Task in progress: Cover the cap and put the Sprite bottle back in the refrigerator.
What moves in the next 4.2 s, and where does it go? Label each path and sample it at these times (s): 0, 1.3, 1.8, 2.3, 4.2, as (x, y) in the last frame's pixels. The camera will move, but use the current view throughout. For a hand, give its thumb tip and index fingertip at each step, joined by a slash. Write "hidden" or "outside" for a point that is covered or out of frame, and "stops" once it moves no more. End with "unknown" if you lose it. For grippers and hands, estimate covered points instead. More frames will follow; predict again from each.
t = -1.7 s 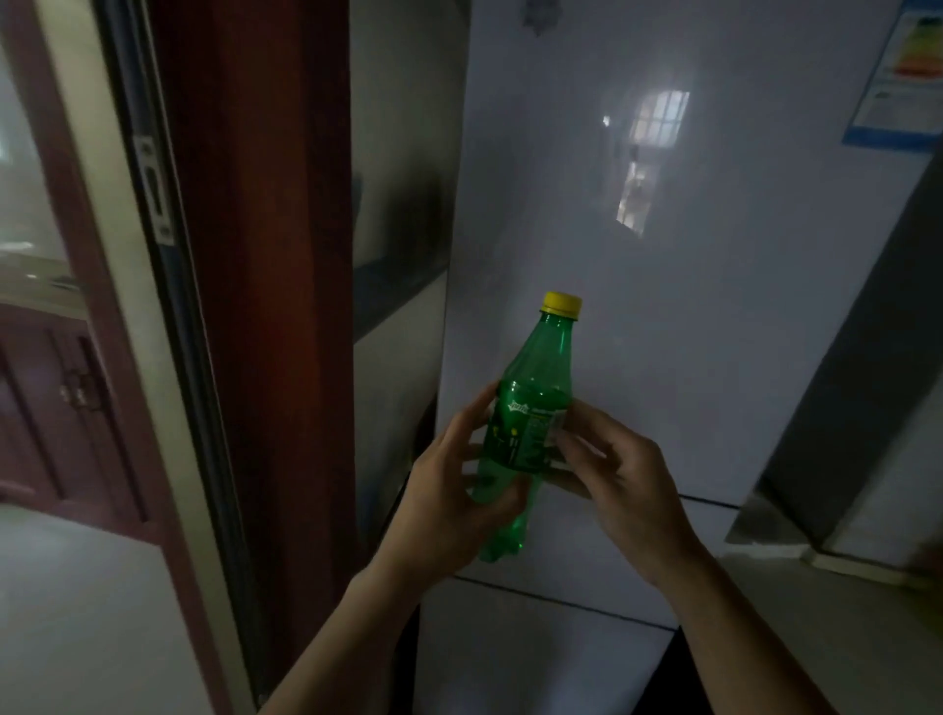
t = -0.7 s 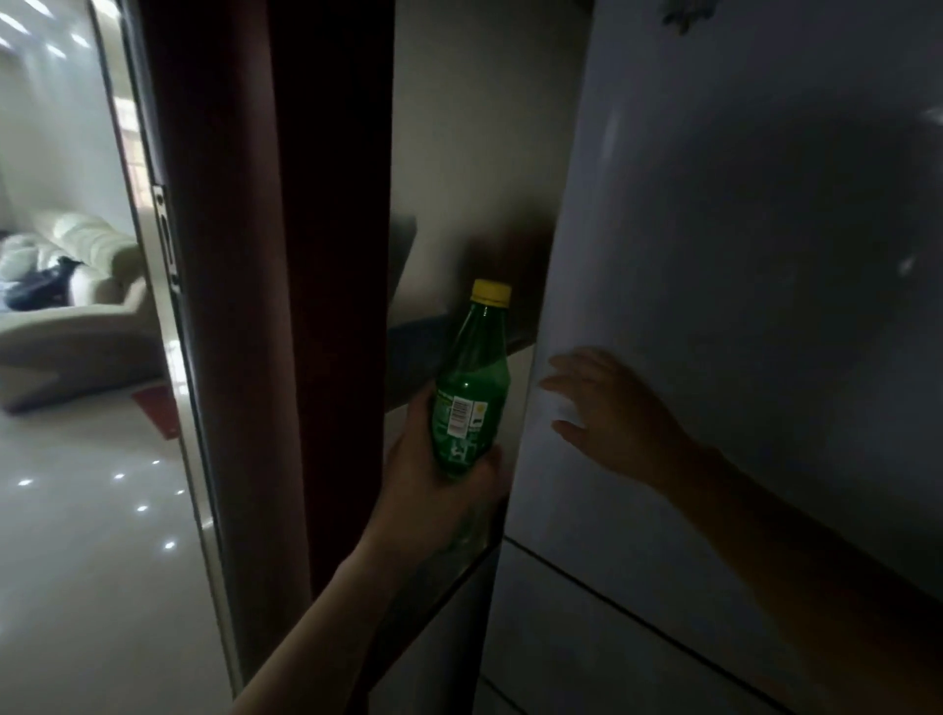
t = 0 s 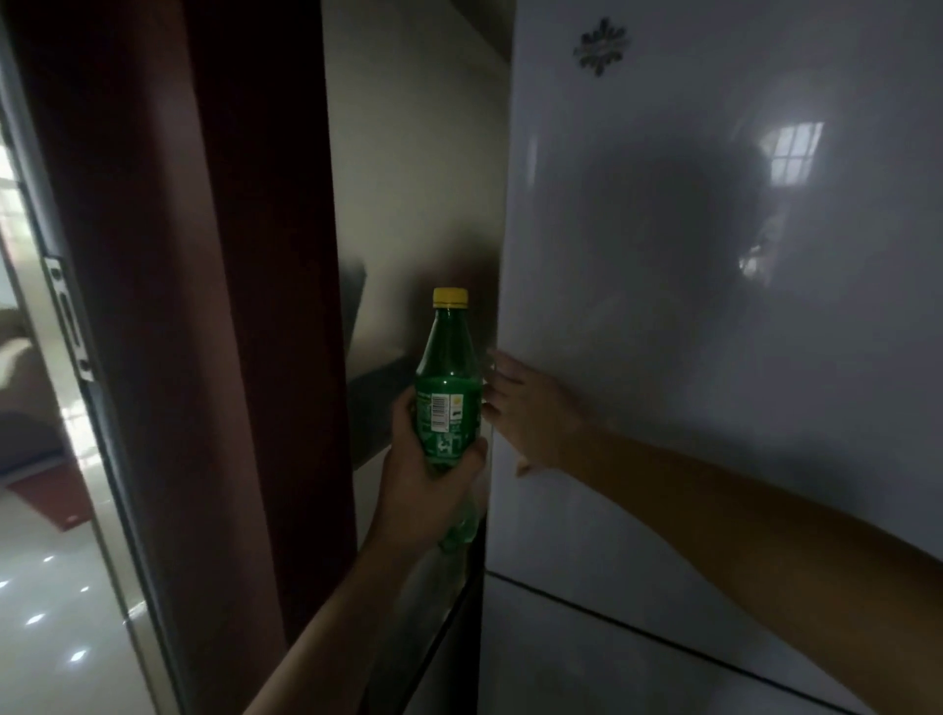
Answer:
green Sprite bottle with yellow cap: (449, 413) (358, 496) hidden hidden hidden
white upper refrigerator door: (722, 295) (787, 328) (886, 454) outside hidden
left hand: (481, 446)/(434, 383) (415, 546)/(357, 462) unknown
right hand: (514, 463)/(489, 394) (491, 563)/(495, 533) outside/(471, 619) unknown

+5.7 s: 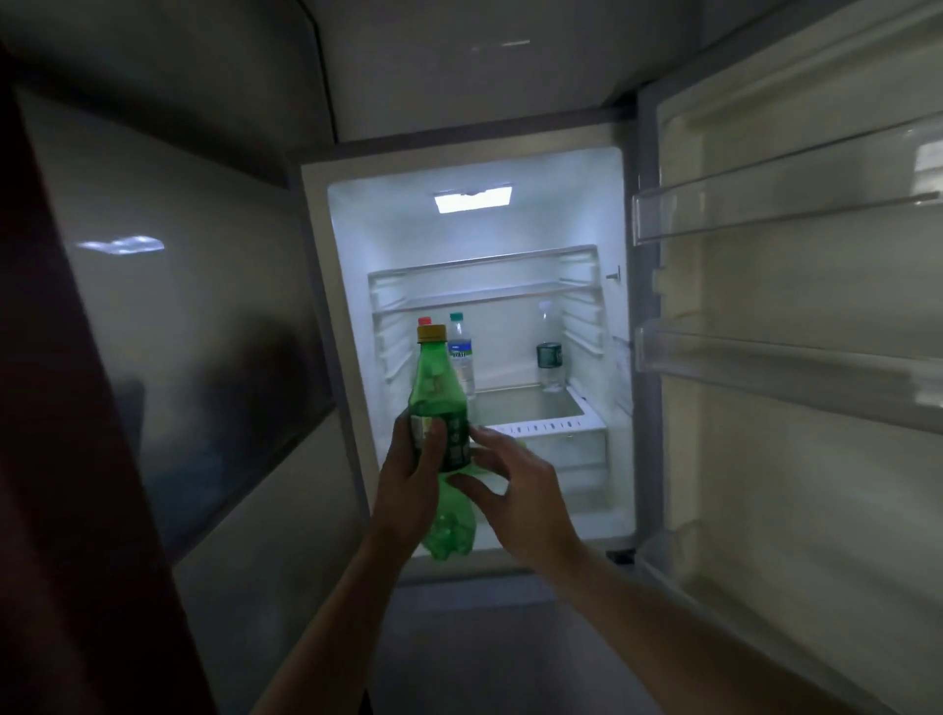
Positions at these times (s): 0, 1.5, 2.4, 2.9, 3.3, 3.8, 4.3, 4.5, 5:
green Sprite bottle with yellow cap: (439, 439) (494, 355) stops
left hand: (439, 419)/(444, 414) (490, 343)/(487, 338) (480, 389)/(480, 390) (464, 425)/(458, 433) (437, 485)/(429, 494) outside outside outside unknown
right hand: (453, 478)/(466, 419) (499, 372)/(504, 357) (521, 396)/(530, 393) (531, 426)/(537, 427) (536, 480)/(553, 481) outside outside outside unknown

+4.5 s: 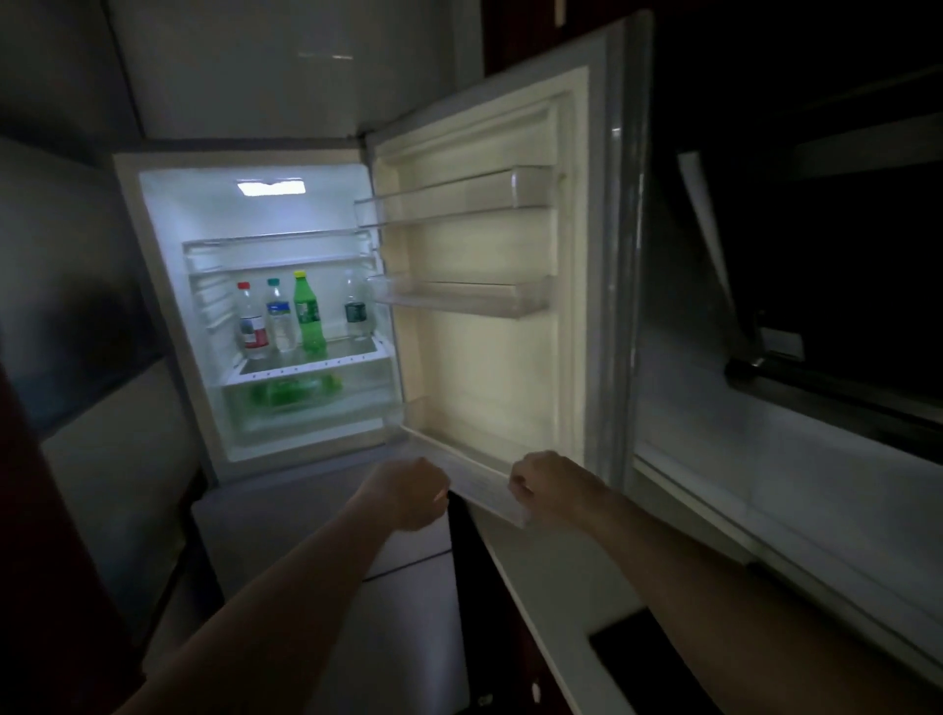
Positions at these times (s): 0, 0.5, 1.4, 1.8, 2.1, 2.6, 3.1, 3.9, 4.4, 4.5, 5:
white upper refrigerator door: (494, 288) (494, 288) (503, 279) (497, 289) (473, 296) (389, 314) (292, 306) (282, 309) stops
left hand: (446, 485)/(432, 491) (627, 386)/(612, 388) (629, 338)/(639, 301) (606, 349)/(618, 310) (567, 365)/(582, 326) (406, 397)/(420, 361) (268, 392)/(269, 318) (203, 326)/(129, 247) (170, 321)/(93, 245) (164, 320)/(89, 246) (154, 312)/(83, 250)
right hand: (512, 475)/(519, 483) (671, 425)/(670, 434) (627, 371)/(632, 383) (604, 393)/(619, 404) (568, 402)/(582, 418) (401, 448)/(416, 464) (236, 469)/(285, 457) (156, 453)/(214, 358) (123, 425)/(171, 353) (119, 417)/(167, 350) (139, 406)/(171, 326)

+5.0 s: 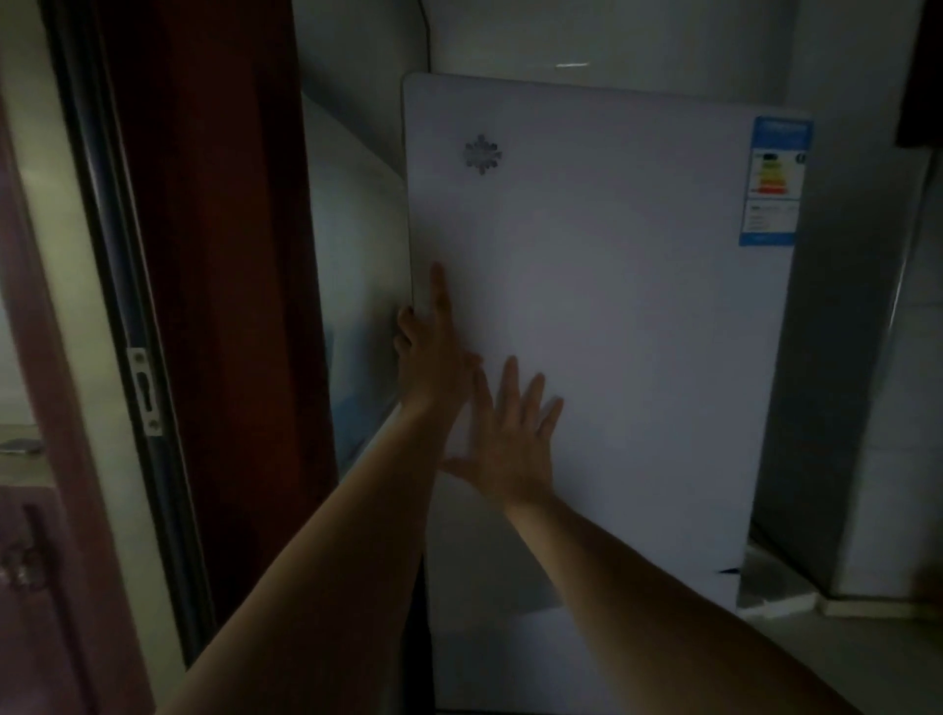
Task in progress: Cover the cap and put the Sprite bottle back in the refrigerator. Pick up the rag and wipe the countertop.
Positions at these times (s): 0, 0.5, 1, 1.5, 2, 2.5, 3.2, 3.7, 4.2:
left hand: (472, 352)/(429, 271) (466, 348)/(427, 267) (462, 342)/(427, 271) (461, 340)/(429, 273) (459, 366)/(437, 326) (507, 492)/(506, 484) (697, 686)/(686, 672) outside unknown
right hand: (436, 466)/(486, 370) (445, 449)/(476, 374) (455, 452)/(474, 374) (463, 454)/(474, 375) (481, 425)/(483, 374) (592, 493)/(591, 476) outside/(794, 702) outside unknown

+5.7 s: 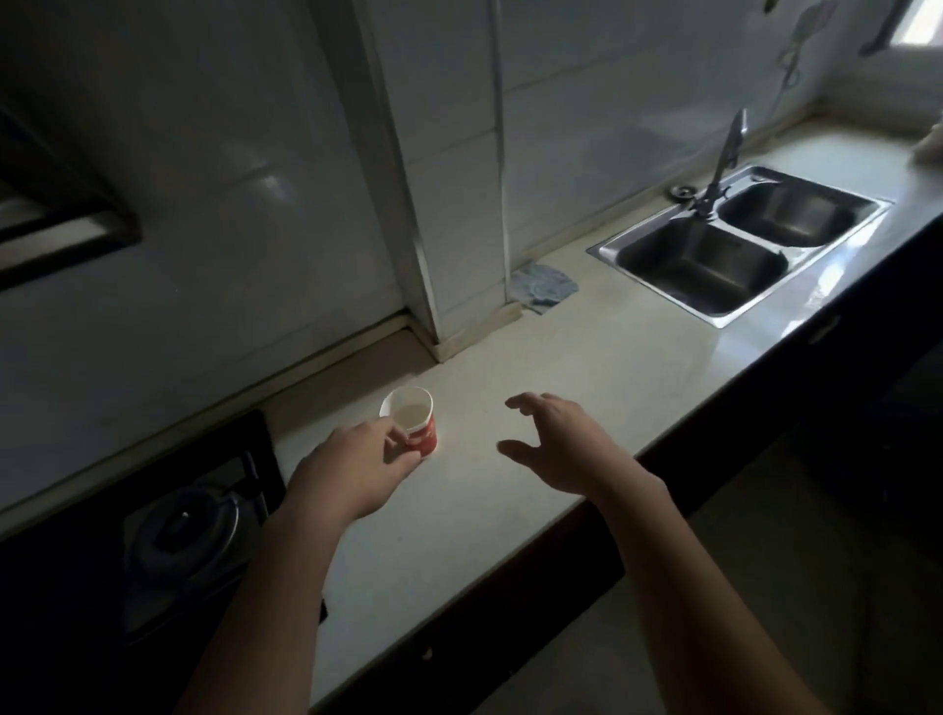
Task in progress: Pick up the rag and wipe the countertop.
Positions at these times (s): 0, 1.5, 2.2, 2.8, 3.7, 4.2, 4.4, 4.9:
red paper cup: (411, 420) (416, 390) (474, 327) (558, 307) (691, 243) (688, 206) (678, 209) (643, 214)
left hand: (420, 453)/(407, 441) (433, 412)/(400, 380) (483, 351)/(451, 313) (552, 334)/(534, 301) (696, 262)/(675, 238) (687, 220)/(665, 195) (679, 222)/(659, 197) (646, 229)/(626, 212)
right hand: (499, 443)/(510, 398) (420, 404)/(408, 368) (479, 339)/(473, 303) (554, 318)/(557, 277) (709, 244)/(699, 213) (695, 207)/(694, 176) (685, 215)/(683, 184) (660, 208)/(643, 194)

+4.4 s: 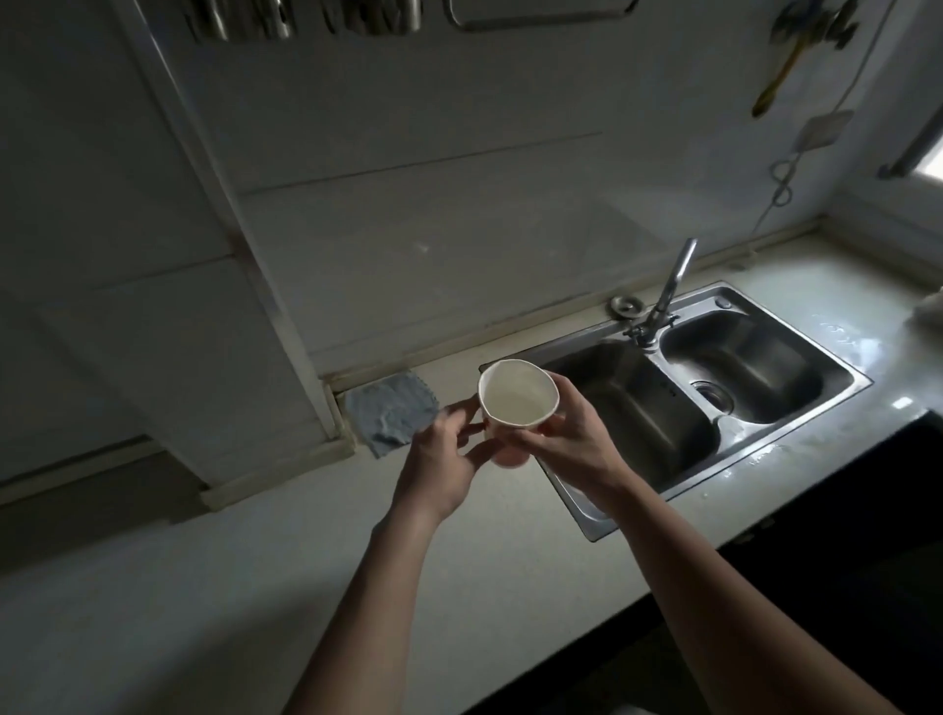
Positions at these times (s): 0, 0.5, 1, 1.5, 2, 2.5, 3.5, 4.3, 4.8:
red paper cup: (517, 407) (503, 376) (483, 361) (480, 368) stops
gray-blue rag: (390, 410) (390, 410) (390, 410) (390, 410) (390, 410) (387, 405) (430, 482) (388, 673) outside
left hand: (501, 439)/(488, 389) (497, 401)/(480, 368) (483, 383)/(471, 366) (472, 393)/(460, 381) (397, 434)/(387, 423) (390, 432)/(381, 423) (398, 472)/(413, 466) (309, 702)/(307, 686) outside
right hand: (505, 436)/(525, 378) (506, 389)/(507, 349) (487, 374)/(486, 337) (478, 386)/(487, 358) (430, 412)/(426, 407) (415, 411)/(420, 404) (445, 454)/(456, 454) (400, 620)/(400, 613) outside

